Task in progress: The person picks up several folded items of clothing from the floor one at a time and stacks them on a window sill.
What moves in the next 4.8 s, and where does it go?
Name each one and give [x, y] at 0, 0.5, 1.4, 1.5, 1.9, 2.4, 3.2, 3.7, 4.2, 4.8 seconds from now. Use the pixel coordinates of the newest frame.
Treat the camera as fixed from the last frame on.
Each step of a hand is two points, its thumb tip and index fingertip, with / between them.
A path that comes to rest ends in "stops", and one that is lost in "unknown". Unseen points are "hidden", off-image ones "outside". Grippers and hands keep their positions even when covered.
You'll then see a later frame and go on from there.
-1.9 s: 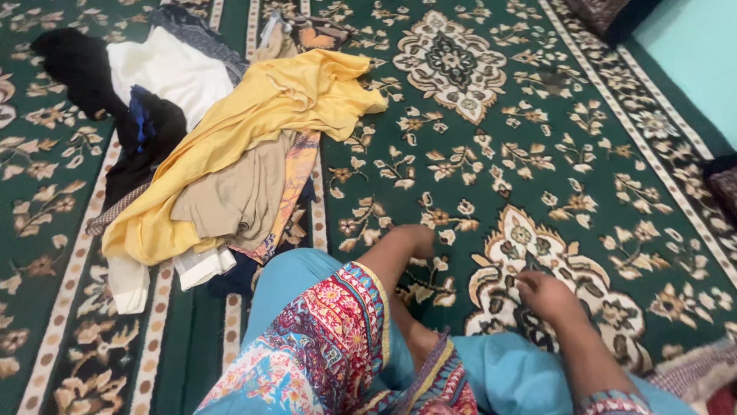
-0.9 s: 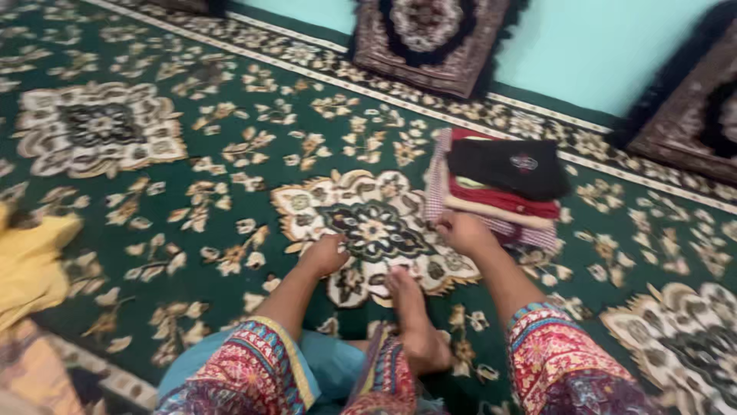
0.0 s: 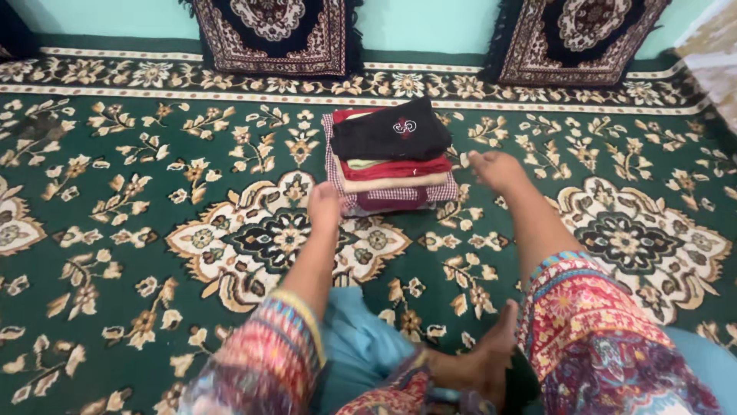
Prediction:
bundle of folded black, light green and red clothes: [389, 138] [389, 138] [395, 140] [395, 138] [386, 137] [379, 136] [427, 30] outside outside outside
left hand: [334, 190]/[334, 186] [342, 182]/[351, 187] [332, 142]/[346, 158] [334, 134]/[343, 151] [349, 128]/[342, 140] [348, 121]/[332, 124] outside/[399, 4] outside outside outside
right hand: [472, 156]/[477, 169] [462, 184]/[443, 187] [462, 146]/[449, 164] [460, 137]/[444, 157] [428, 127]/[426, 140] [418, 136]/[428, 148] [485, 22]/[487, 36] outside outside outside

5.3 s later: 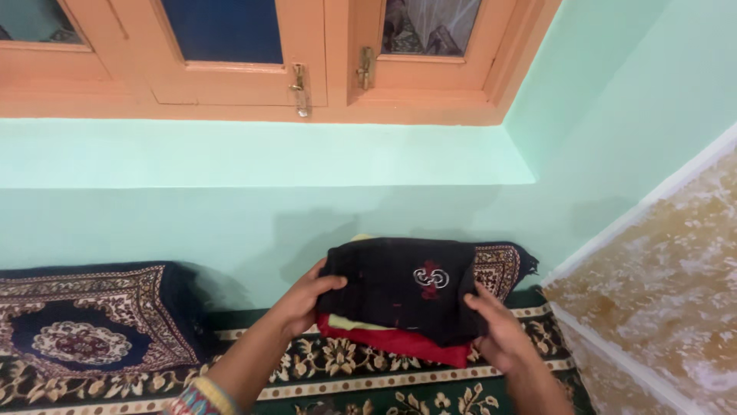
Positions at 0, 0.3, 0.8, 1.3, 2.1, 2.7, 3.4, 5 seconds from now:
bundle of folded black, light green and red clothes: [400, 294] [440, 259] [470, 156] [472, 152] [457, 151] stops
left hand: [343, 283]/[345, 260] [396, 241]/[397, 224] [444, 138]/[439, 132] [444, 136]/[432, 135] [477, 157]/[471, 134] [471, 157]/[463, 137] [438, 173]/[430, 156] [313, 300]/[295, 290]
right hand: [470, 299]/[467, 284] [508, 256]/[494, 247] [513, 143]/[507, 143] [513, 138]/[524, 125] [482, 139]/[480, 126] [467, 149]/[468, 133] [469, 144]/[469, 128] unknown

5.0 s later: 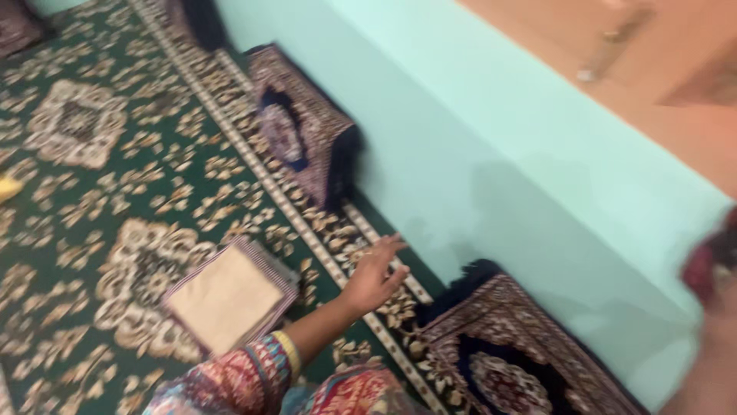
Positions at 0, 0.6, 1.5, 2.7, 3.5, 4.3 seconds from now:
folded beige cloth: [226, 296] [226, 296] [236, 299] [413, 282] outside outside
left hand: [404, 269]/[399, 244] [250, 303]/[234, 293] [224, 317]/[222, 323] [369, 252]/[385, 252] outside outside

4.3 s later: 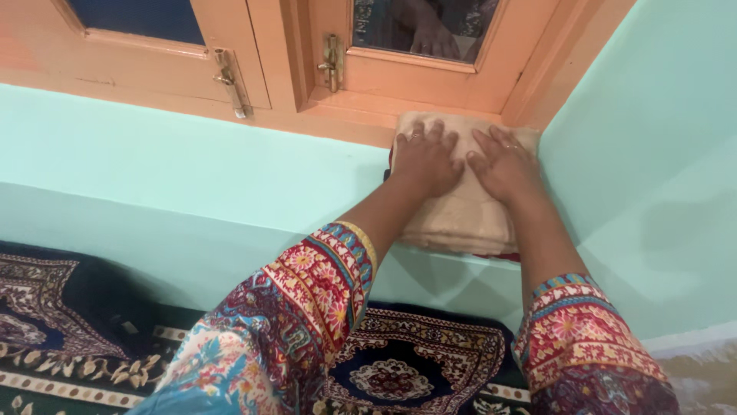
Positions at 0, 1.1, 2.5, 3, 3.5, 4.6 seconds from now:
folded beige cloth: [463, 187] [479, 175] [472, 170] [451, 171] [455, 177] [455, 177]
left hand: [460, 162]/[451, 133] [420, 130]/[412, 142] [418, 150]/[414, 145] [411, 117]/[405, 119] [446, 162]/[430, 128] [253, 322]/[246, 291]
right hand: [471, 156]/[477, 133] [471, 243]/[445, 236] [533, 158]/[549, 126] [510, 134]/[505, 109] [475, 140]/[474, 123] [290, 244]/[289, 231]

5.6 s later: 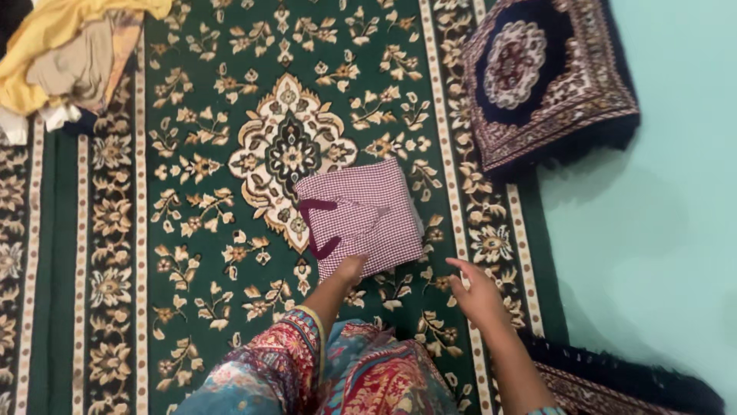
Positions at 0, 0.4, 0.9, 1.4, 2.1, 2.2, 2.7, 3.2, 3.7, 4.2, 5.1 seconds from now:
folded maroon checked shirt: [359, 219] [358, 216] [355, 211] [342, 214] [439, 260] [473, 259] outside outside outside outside outside
left hand: [368, 255]/[366, 261] [364, 257]/[369, 261] [361, 250]/[372, 270] [320, 224]/[322, 220] [403, 237]/[412, 229] [429, 254]/[440, 239] outside outside outside outside outside
right hand: [452, 279]/[452, 261] [409, 249]/[423, 234] [393, 227]/[388, 228] [377, 262]/[374, 268] [549, 265]/[506, 251] [564, 288]/[542, 269] outside unknown

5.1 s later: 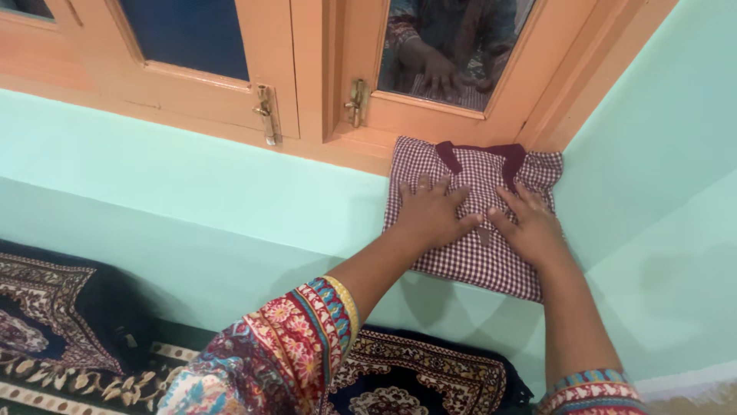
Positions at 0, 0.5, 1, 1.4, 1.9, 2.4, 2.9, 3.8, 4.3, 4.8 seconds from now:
left hand: [481, 221]/[465, 187] [473, 224]/[462, 193] [468, 229]/[458, 196] [438, 248]/[432, 213] [270, 327]/[266, 292] outside outside outside outside outside
right hand: [490, 213]/[500, 188] [490, 215]/[496, 193] [489, 217]/[498, 193] [489, 218]/[497, 194] [349, 300]/[342, 287] outside outside outside outside outside

